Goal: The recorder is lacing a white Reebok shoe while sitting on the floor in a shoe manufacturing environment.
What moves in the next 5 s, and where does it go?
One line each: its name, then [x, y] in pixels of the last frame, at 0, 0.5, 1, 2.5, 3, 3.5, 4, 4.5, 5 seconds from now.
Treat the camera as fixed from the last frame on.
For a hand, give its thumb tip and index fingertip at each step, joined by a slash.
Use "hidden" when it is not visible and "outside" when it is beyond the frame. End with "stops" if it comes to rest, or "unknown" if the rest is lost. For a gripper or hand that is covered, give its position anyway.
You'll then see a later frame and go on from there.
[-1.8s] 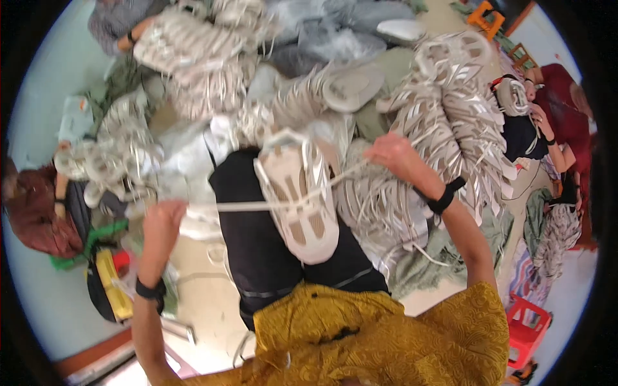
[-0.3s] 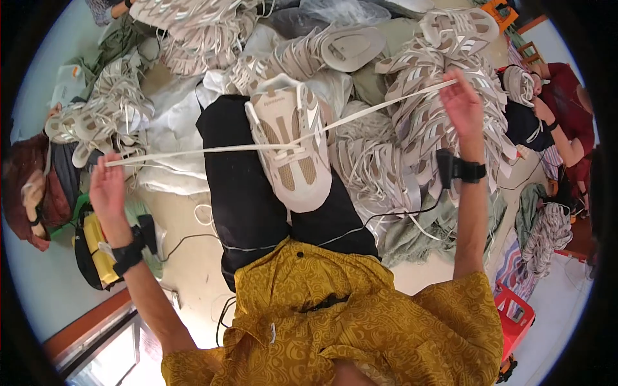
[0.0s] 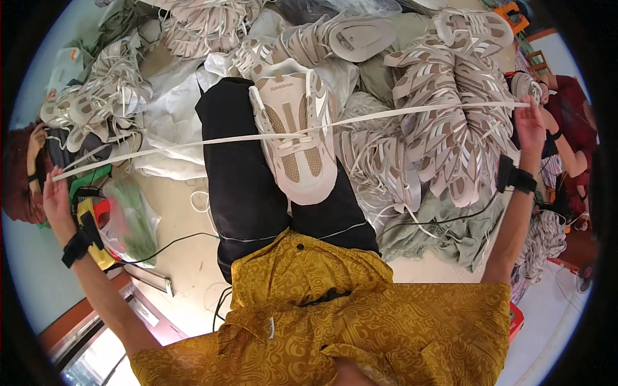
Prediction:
white flat shoelace: [296, 135] [244, 154] [239, 149] [294, 140] [285, 141] [281, 144] [280, 147] [276, 144] [283, 143]
left hand: [52, 182]/[53, 171] [47, 248]/[45, 246] [47, 283]/[45, 283] [82, 191]/[87, 181] [269, 141]/[270, 140] [261, 143]/[261, 142] [269, 145]/[266, 143] [269, 146]/[266, 146] [275, 147]/[276, 132]
right hand: [536, 110]/[529, 97] [573, 131]/[569, 123] [573, 141]/[570, 132] [536, 123]/[533, 111] [290, 136]/[280, 126] [286, 140]/[275, 125] [279, 135]/[281, 127] [279, 139]/[272, 133] [284, 134]/[275, 126]

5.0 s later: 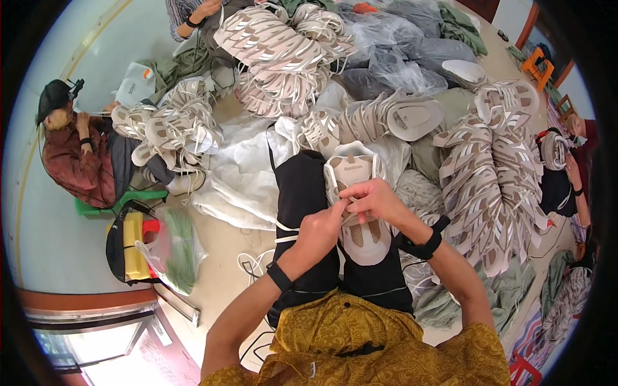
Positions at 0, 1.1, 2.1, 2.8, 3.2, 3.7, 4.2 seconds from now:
white flat shoelace: [348, 214] [344, 216] [338, 220] stops
left hand: [340, 216]/[343, 204] [329, 217]/[341, 194] [328, 229]/[324, 213] [328, 225]/[324, 213] stops
right hand: [350, 207]/[343, 199] [353, 197]/[344, 187] [342, 208]/[334, 205] [344, 206]/[332, 199] [343, 207]/[331, 201] [342, 208]/[329, 201] [335, 207]/[333, 206]

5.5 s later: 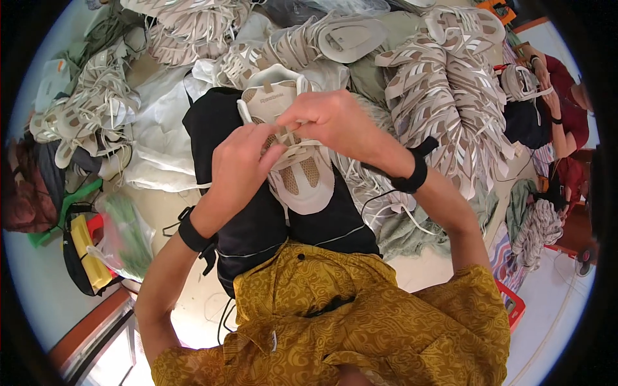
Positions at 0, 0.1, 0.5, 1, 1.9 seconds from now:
left hand: [280, 147]/[275, 134] [293, 145]/[288, 135] [290, 136]/[288, 134] [302, 120]/[300, 129] [302, 126]/[295, 134]
right hand: [297, 126]/[286, 121] [299, 132]/[287, 123] [326, 137]/[316, 123] [321, 142]/[320, 145] [318, 140]/[323, 139]

